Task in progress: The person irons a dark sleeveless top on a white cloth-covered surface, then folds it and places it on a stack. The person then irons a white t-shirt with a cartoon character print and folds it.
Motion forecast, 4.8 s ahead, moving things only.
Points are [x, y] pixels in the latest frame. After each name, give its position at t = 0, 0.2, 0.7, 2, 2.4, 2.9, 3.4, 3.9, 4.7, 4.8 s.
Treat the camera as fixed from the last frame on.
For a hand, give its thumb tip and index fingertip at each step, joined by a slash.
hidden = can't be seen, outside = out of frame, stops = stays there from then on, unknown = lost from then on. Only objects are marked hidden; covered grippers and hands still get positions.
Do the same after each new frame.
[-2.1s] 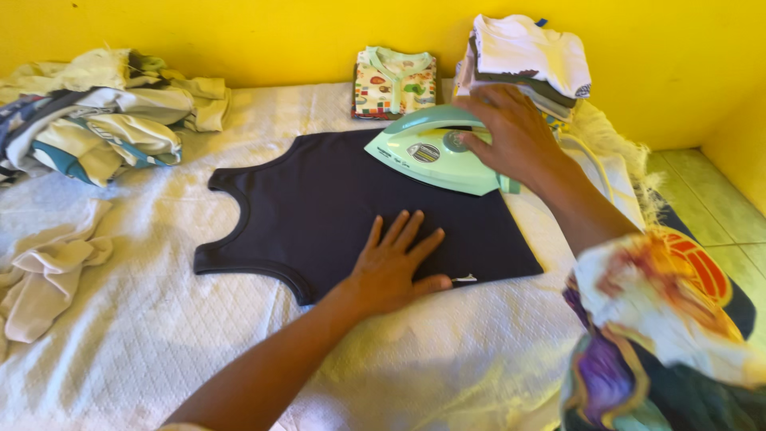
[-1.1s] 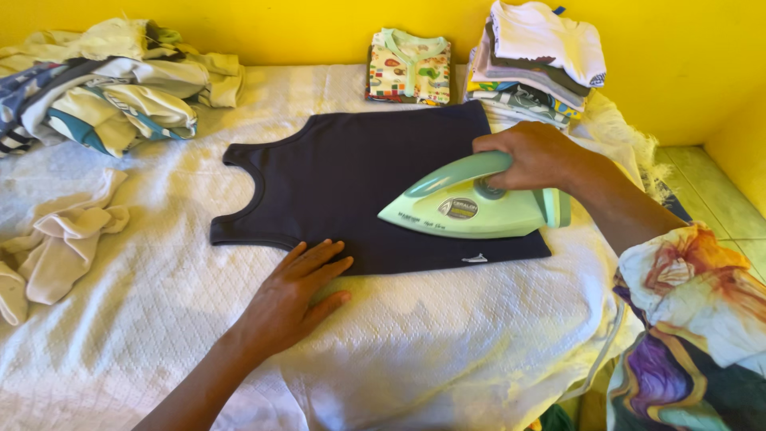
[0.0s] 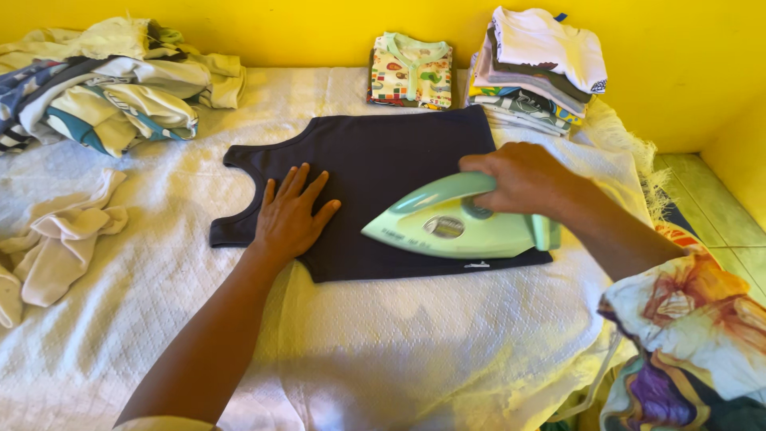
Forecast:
mint green iron: [461, 220] [507, 186] [445, 174] [372, 127] [474, 141] [351, 158] [410, 186] [425, 211] [480, 214] [494, 216]
left hand: [338, 203]/[324, 170] [332, 206]/[317, 171] [328, 205]/[313, 171] [298, 146]/[276, 118] [262, 168]/[241, 142] [226, 144]/[219, 127] [249, 157]/[234, 136] [216, 222]/[200, 203] [213, 226]/[200, 205] [239, 235]/[229, 213]
right hand: [477, 205]/[476, 183] [521, 173]/[521, 151] [459, 159]/[456, 124] [383, 103]/[372, 71] [489, 122]/[486, 90] [363, 138]/[353, 117] [422, 168]/[420, 130] [435, 194]/[441, 171] [495, 198]/[494, 164] [513, 200]/[513, 181]

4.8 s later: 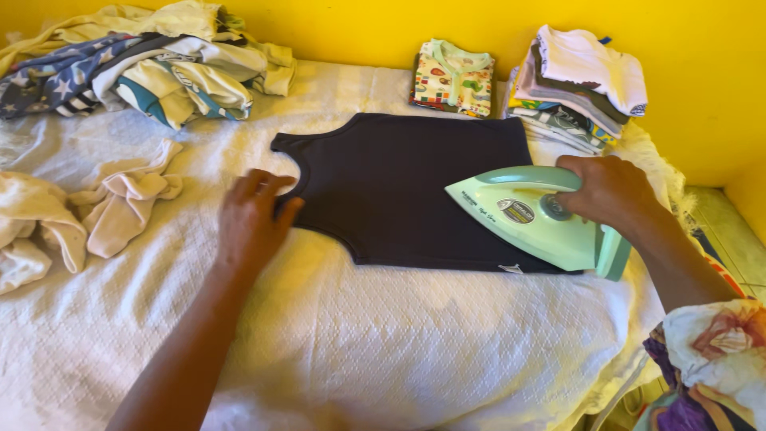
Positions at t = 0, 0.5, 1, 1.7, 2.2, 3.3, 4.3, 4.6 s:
mint green iron: [536, 217] [523, 234] [633, 153] [665, 170] [634, 173] stops
dark sleeveless top: [416, 193] [416, 193] [416, 193] [416, 193] [416, 193] [408, 164] stops
left hand: [299, 204]/[293, 183] [382, 266]/[378, 257] [377, 264]/[374, 246] [368, 264]/[364, 243] [287, 228]/[283, 207] [275, 205]/[269, 191] [269, 203]/[241, 162] [270, 152]/[257, 142]
right hand: [556, 204]/[557, 186] [539, 220]/[536, 195] [662, 163]/[681, 153] [646, 218]/[683, 211] [520, 266]/[519, 250] [504, 186]/[507, 181] [500, 183]/[503, 182] [479, 161]/[483, 157]

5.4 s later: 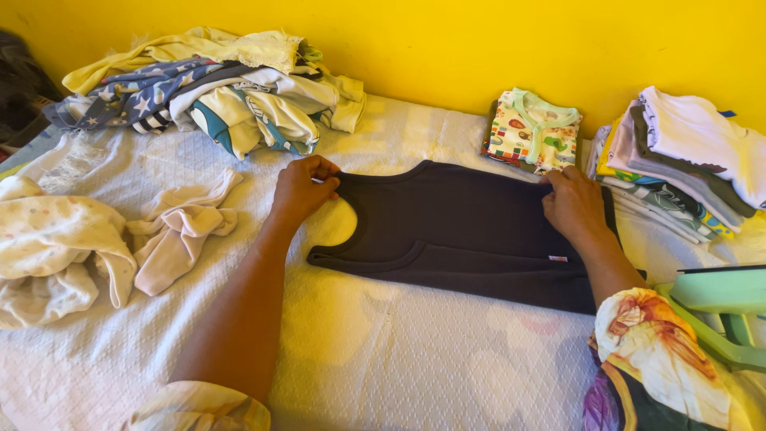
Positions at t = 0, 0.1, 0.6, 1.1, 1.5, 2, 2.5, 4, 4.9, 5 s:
dark sleeveless top: [464, 236] [463, 235] [468, 244] [482, 247] [487, 250] [478, 248] [469, 246] [467, 247] [427, 239] [428, 239]
left hand: [335, 182]/[336, 173] [333, 181]/[338, 171] [342, 179]/[336, 179] [407, 199]/[410, 184] [436, 223]/[437, 215] [446, 239]/[442, 224] [441, 242]/[438, 226] [437, 251]/[434, 232] [368, 190]/[364, 175] [370, 192]/[365, 173]
right hand: [551, 195]/[546, 181] [557, 195]/[552, 183] [573, 251]/[569, 239] [602, 257]/[590, 234] [623, 247]/[616, 236] [604, 250]/[604, 241] [599, 259]/[608, 245] [614, 258]/[630, 243] [487, 221]/[483, 199] [477, 232]/[485, 202]

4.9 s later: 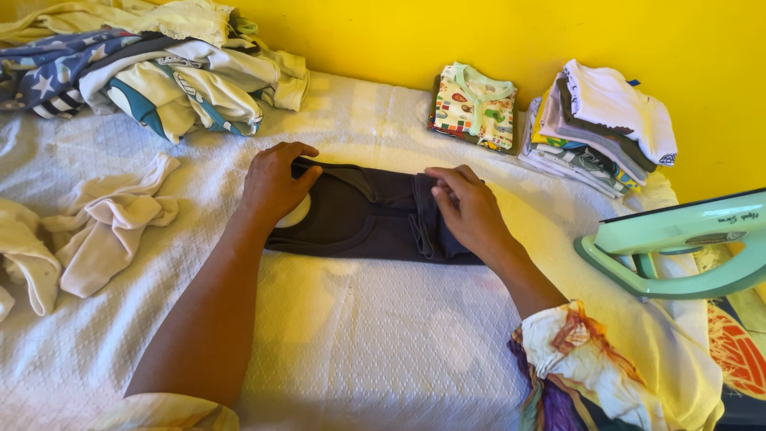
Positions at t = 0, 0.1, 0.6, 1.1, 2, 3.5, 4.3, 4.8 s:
dark sleeveless top: [381, 215] [381, 215] [383, 212] [385, 214] [395, 221] [460, 220] [461, 219] [491, 233]
left hand: [318, 170]/[312, 154] [320, 171]/[313, 152] [324, 172]/[320, 159] [328, 172]/[325, 160] [413, 176]/[404, 166] [506, 134]/[491, 127] [428, 191]/[407, 183] [503, 266]/[505, 220]
right hand: [436, 193]/[431, 172] [427, 204]/[433, 175] [424, 235]/[434, 225] [437, 206]/[435, 206] [419, 262]/[428, 248] [504, 242]/[507, 232] [516, 213]/[516, 206] [560, 231]/[569, 215]

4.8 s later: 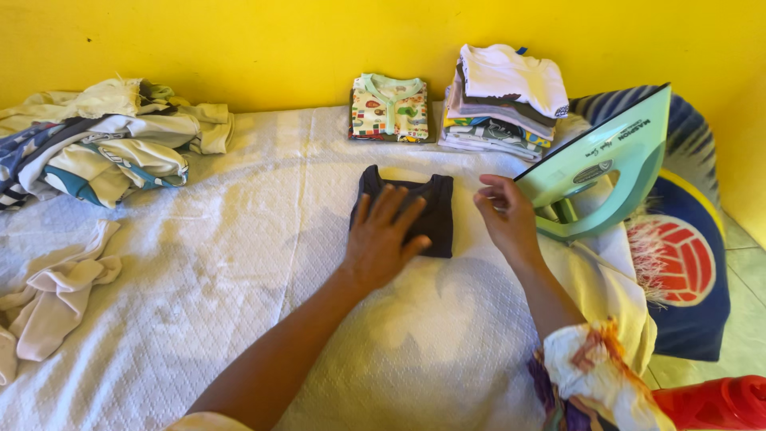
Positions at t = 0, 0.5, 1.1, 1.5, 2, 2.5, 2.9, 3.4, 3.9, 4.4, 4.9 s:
mint green iron: [596, 171] [596, 171] [446, 227] [412, 211] [443, 261] [476, 232] [575, 151] [605, 140] [595, 153] [598, 174] [598, 174]
left hand: [426, 243]/[418, 201] [358, 224]/[343, 198] [355, 237]/[339, 212] [355, 239]/[346, 223] [359, 225]/[350, 230] [352, 219]/[346, 224] [360, 222]/[344, 226] [356, 221]/[339, 221] [358, 221]/[342, 219] [363, 219]/[344, 217] [371, 218]/[348, 217]
right hand: [477, 198]/[483, 181] [600, 210]/[650, 198] [452, 205]/[441, 174] [402, 180]/[400, 160] [439, 235]/[443, 210] [473, 206]/[476, 177] [595, 144]/[617, 137] [618, 153]/[643, 155] [605, 167]/[633, 168] [619, 217]/[663, 217] [417, 223]/[440, 214]

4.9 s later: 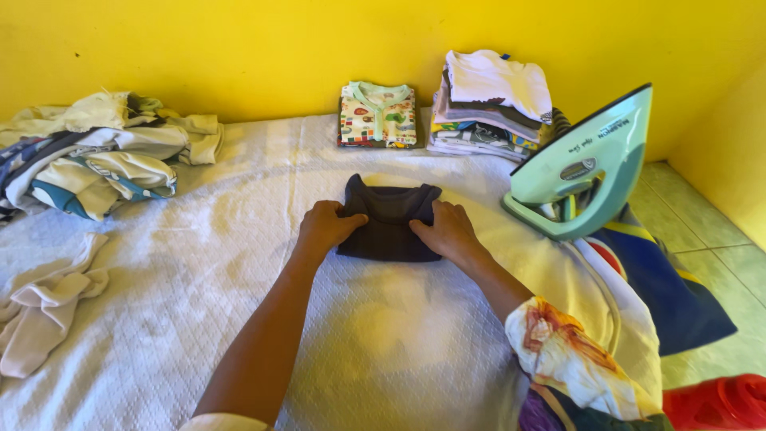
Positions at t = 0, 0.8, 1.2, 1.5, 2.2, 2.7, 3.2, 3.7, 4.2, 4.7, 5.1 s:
dark sleeveless top: [389, 221] [391, 98] [385, 97] [383, 108] stops
teal and cream printed garment: [104, 183] [104, 183] [104, 183] [104, 183] [104, 183] [127, 216] [251, 220] [321, 225] [326, 268] [334, 281] [324, 268]
left hand: [365, 220]/[342, 220] [367, 106]/[343, 97] [356, 122]/[333, 104] [311, 166]/[292, 141] [118, 212]/[86, 199] [91, 196]/[38, 209] [186, 181]/[211, 172] [227, 185]/[236, 186] [290, 304]/[278, 279] [278, 287]/[269, 265] [233, 192]/[231, 191]
right hand: [409, 223]/[432, 214] [418, 99]/[428, 79] [405, 115]/[402, 85] [394, 120]/[384, 95] [143, 194]/[148, 164] [140, 248]/[147, 259] [227, 196]/[216, 178] [382, 215]/[376, 189] [409, 287]/[402, 271] [398, 261]/[396, 253] [384, 271]/[372, 250]

